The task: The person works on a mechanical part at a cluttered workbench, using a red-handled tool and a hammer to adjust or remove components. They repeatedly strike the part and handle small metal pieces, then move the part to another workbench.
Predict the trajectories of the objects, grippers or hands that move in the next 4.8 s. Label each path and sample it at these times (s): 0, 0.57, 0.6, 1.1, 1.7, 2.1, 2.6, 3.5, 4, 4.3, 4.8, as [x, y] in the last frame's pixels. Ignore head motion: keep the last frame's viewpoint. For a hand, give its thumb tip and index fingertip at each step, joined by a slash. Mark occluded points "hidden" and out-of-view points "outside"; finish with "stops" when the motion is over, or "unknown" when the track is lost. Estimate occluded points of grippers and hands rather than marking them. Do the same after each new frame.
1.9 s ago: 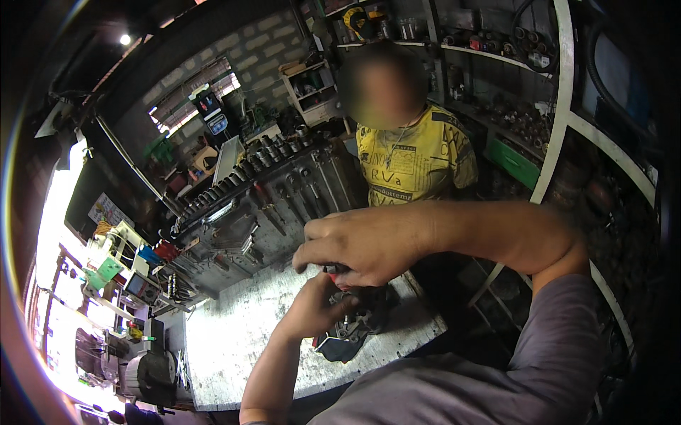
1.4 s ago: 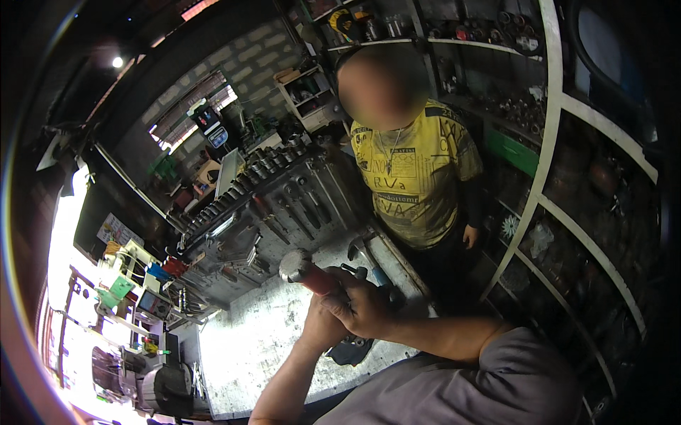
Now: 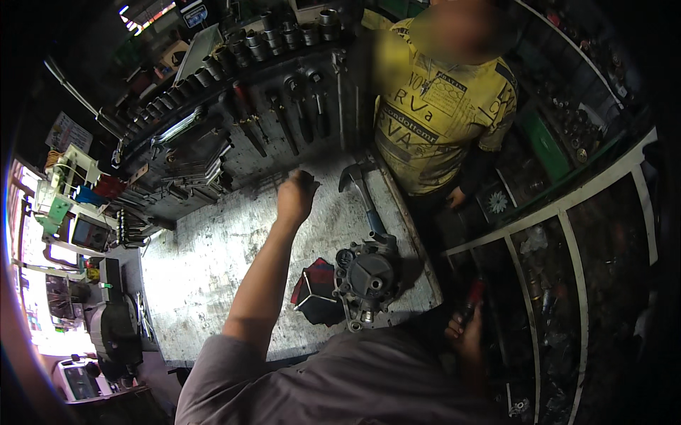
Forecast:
red-handled impact driver: [472, 297] [497, 211] [497, 203] [404, 206] [374, 210] [379, 215] [369, 227] [390, 204] [406, 221] [396, 216] [385, 191]
grey metal alternator: [367, 279] [367, 279] [367, 279] [365, 280] [365, 316] [375, 290] [375, 285] [367, 289] stops
left hand: [318, 183]/[310, 180] [325, 223]/[318, 210] [342, 250]/[337, 231] [346, 259]/[342, 244] [357, 262]/[362, 246] [373, 291]/[364, 244] [381, 306]/[364, 246] [377, 248]/[381, 206] [398, 248]/[398, 216] [402, 244]/[393, 195] [389, 237]/[388, 189]
right hand: [482, 302]/[464, 306] [517, 233]/[475, 224] [520, 218]/[474, 208] [395, 206]/[376, 99] [335, 256]/[356, 171] [355, 278]/[386, 200] [386, 262]/[355, 164] [376, 205]/[367, 144] [412, 271]/[381, 191] [376, 263]/[377, 181] [354, 221]/[400, 166]

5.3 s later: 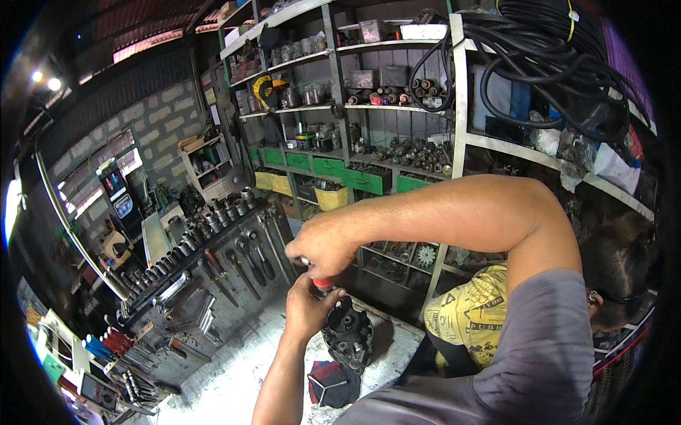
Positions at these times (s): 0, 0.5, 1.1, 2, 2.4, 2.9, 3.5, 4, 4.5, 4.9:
red-handled impact driver: [321, 283] [312, 278] [316, 282] [322, 278] [325, 270] [329, 268] [333, 262] [347, 264] [375, 275] [408, 276]
left hand: [334, 292]/[324, 277] [336, 296]/[328, 280] [332, 293]/[327, 277] [335, 294]/[306, 271] [340, 289]/[315, 258] [345, 298]/[336, 279] [347, 290]/[329, 258] [333, 323]/[330, 308] [337, 322]/[341, 311] [277, 314]/[279, 318]
right hand: [315, 292]/[302, 261] [311, 290]/[310, 248] [318, 286]/[293, 262] [322, 274]/[315, 249] [343, 269]/[307, 253] [332, 264]/[292, 251] [339, 271]/[305, 248] [347, 257]/[337, 229] [380, 254]/[369, 270] [413, 258]/[403, 272]

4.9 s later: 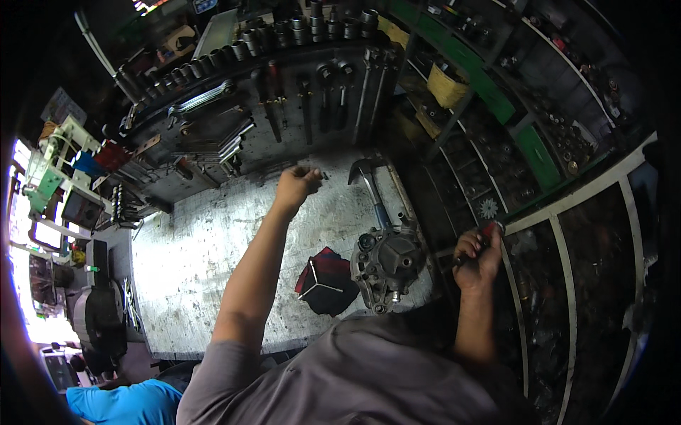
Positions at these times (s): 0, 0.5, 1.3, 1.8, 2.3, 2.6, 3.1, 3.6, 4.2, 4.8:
red-handled impact driver: [481, 239] [495, 255] [395, 249] [398, 246] [405, 251] [417, 255] [418, 311] [386, 226] [397, 235] [395, 234]
grey metal alternator: [387, 263] [387, 263] [385, 274] [386, 277] [389, 280] [386, 278] [387, 277] [385, 266] stops
left hand: [320, 172]/[320, 177] [296, 171]/[294, 170] [364, 264]/[357, 252] [366, 268]/[362, 255] [369, 274]/[365, 261] [369, 275]/[365, 261] [366, 269]/[362, 250] [399, 233]/[366, 190] [421, 247]/[400, 199] [418, 266]/[400, 213]
right hand: [498, 225]/[481, 232] [517, 240]/[497, 244] [359, 241]/[370, 191] [369, 240]/[384, 201] [379, 245]/[396, 199] [384, 269]/[421, 212] [423, 350]/[377, 277] [404, 257]/[370, 191] [399, 271]/[381, 199] [424, 253]/[392, 203]

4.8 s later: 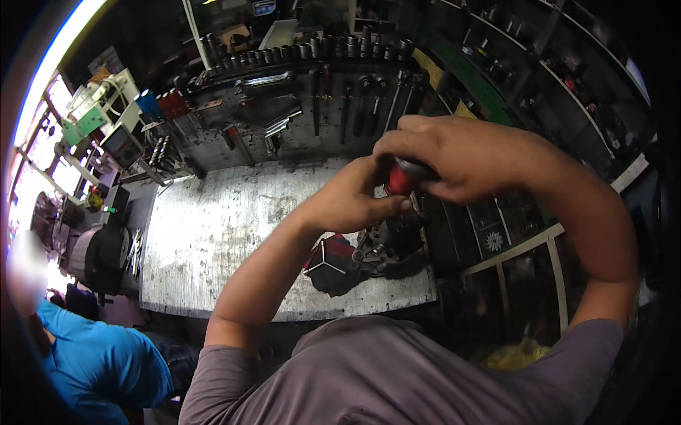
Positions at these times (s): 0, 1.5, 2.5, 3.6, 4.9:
red-handled impact driver: [400, 181] [409, 168] [419, 173] [414, 245] [417, 258]
left hand: [416, 210]/[406, 176] [421, 197]/[416, 161] [372, 219]/[375, 192] [333, 178]/[331, 177] [311, 274]/[311, 264]
right hand: [420, 191]/[400, 151] [413, 174]/[395, 124] [422, 185]/[419, 130] [408, 250]/[417, 229] [409, 264]/[405, 231]

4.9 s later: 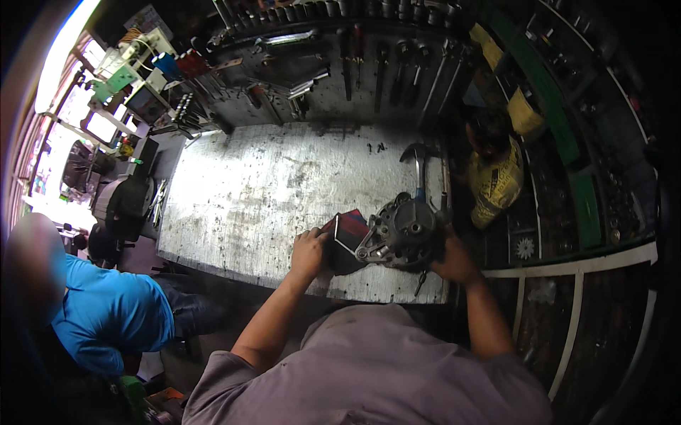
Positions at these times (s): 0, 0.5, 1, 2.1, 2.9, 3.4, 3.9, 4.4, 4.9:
red-handled impact driver: [434, 255] [436, 245] [435, 240] [387, 158] [387, 158] [387, 158] [387, 158] hidden hidden
grey metal alternator: [401, 234] [401, 234] [401, 234] [405, 238] [375, 262] [203, 324] [117, 318] [90, 280] [77, 270]
red and dark rag: [347, 240] [347, 240] [347, 240] [334, 241] [331, 245] [208, 299] [132, 308] [104, 285] [87, 270]
Y-shaped socket wrench: [335, 238] [342, 184] [350, 151] [350, 151] [350, 151] [350, 151] [350, 151] hidden hidden
round grey pump cover: [413, 222] [413, 222] [413, 222] [414, 230] [376, 249] [187, 326] [105, 313] [86, 277] [75, 266]
left hand: [324, 246]/[326, 236] [333, 187]/[330, 184] [344, 175]/[336, 157] [334, 249]/[326, 241] [343, 261]/[347, 242] [232, 310]/[237, 294] [147, 320]/[151, 305] [112, 290]/[117, 283] [90, 277]/[95, 270]
right hand: [424, 259]/[429, 223] [439, 263]/[452, 230] [421, 260]/[447, 240] [418, 207]/[414, 190] [389, 265]/[375, 268] [296, 314]/[274, 298] [191, 323]/[184, 309] [133, 298]/[125, 277] [106, 292]/[105, 274]

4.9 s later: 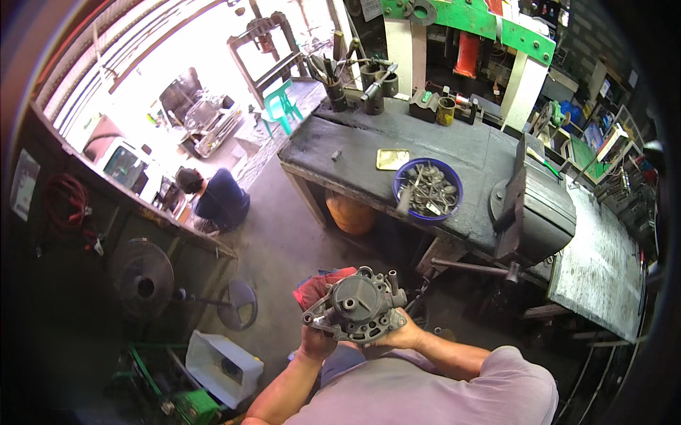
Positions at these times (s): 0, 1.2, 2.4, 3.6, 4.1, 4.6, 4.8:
grey metal alternator: [358, 308] [351, 161] [357, 143] [354, 142] stops
red and dark rag: [319, 288] [342, 124] [330, 140] stops
round grey pump cover: [356, 296] [351, 143] [356, 119] [355, 115] [353, 104] [325, 119] [325, 132]
grey-handled knife: [406, 199] [406, 199] [404, 204] [349, 136] [392, 154] [403, 170] [412, 157]
left hand: [325, 309]/[340, 292] [334, 131]/[348, 136] [339, 129]/[367, 112] [345, 126]/[366, 110] [346, 118]/[359, 102] [323, 131]/[325, 118] [322, 146]/[325, 130]
right hand: [366, 345]/[364, 304] [340, 175]/[363, 155] [389, 187]/[408, 179] [340, 167]/[357, 150] [386, 178]/[405, 170] [403, 196]/[421, 182] [413, 187]/[427, 171]

